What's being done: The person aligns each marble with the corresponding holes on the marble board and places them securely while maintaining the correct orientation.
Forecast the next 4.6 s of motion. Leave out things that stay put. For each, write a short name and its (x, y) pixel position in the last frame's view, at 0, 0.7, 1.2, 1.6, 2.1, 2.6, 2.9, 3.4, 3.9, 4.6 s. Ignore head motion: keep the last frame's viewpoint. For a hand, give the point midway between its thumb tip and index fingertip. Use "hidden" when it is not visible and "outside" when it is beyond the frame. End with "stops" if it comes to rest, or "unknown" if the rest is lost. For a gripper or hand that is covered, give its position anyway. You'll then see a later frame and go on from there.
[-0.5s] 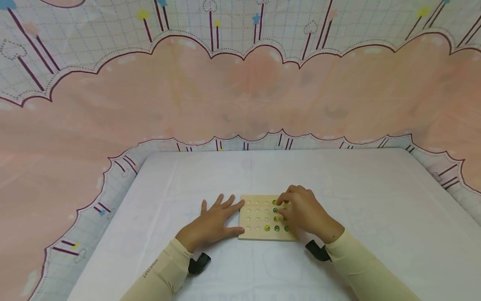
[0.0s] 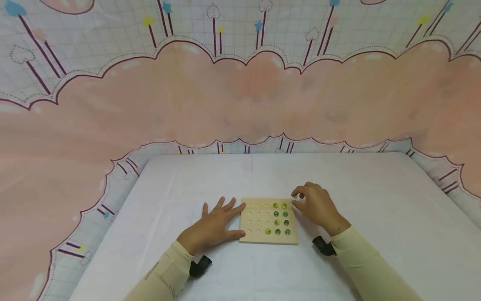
green glass marble: hidden (294, 197) (295, 198) (295, 197) (292, 198) (281, 203) (274, 209) (266, 220) (265, 222) (266, 224)
right hand: (287, 200) (290, 196) (290, 197) (291, 197) (287, 199) (276, 206) (271, 211) (263, 220) (262, 223) (261, 223)

